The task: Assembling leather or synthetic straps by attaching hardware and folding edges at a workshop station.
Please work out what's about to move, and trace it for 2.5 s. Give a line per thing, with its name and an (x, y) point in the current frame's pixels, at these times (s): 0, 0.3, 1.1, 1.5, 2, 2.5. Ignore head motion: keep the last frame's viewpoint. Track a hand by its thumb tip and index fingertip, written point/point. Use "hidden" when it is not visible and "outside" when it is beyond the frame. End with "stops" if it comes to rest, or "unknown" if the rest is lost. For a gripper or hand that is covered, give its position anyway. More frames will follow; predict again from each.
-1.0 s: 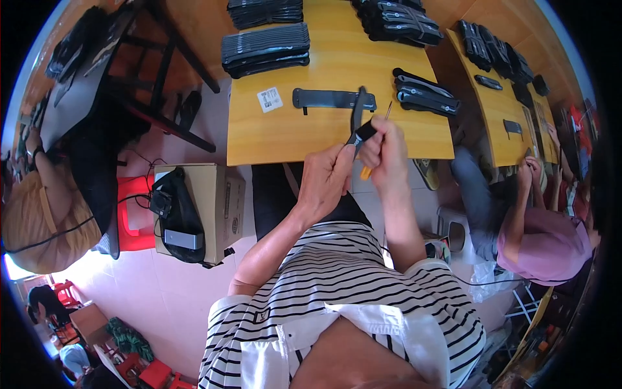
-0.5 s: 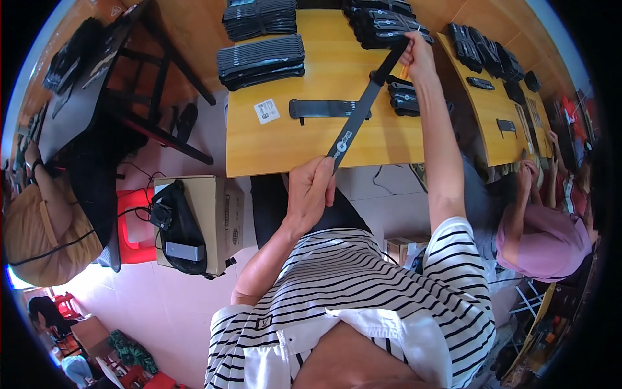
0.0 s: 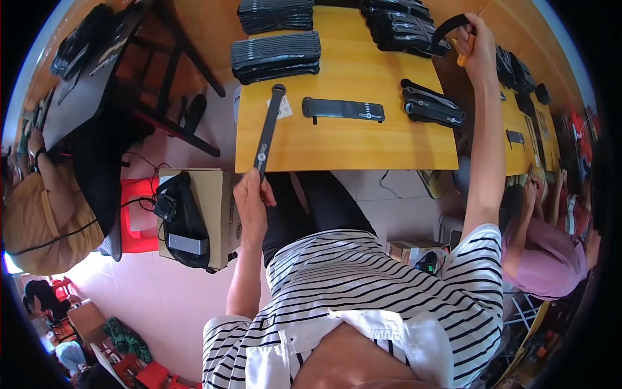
black strap with white logo: (444, 28) (407, 53) (344, 156) (341, 132) (342, 118) (341, 118)
yellow-handled awl: (468, 43) (466, 67) (408, 155) (401, 143) (398, 127) (397, 127)
left hand: (253, 170)/(267, 191) (251, 161)/(266, 184) (311, 151)/(317, 148) (304, 129)/(304, 127) (307, 113)/(304, 115) (305, 114)/(302, 115)
right hand: (467, 14)/(467, 28) (447, 53)/(440, 51) (388, 161)/(385, 150) (384, 133)/(384, 135) (380, 122)/(381, 122) (380, 124)/(381, 123)

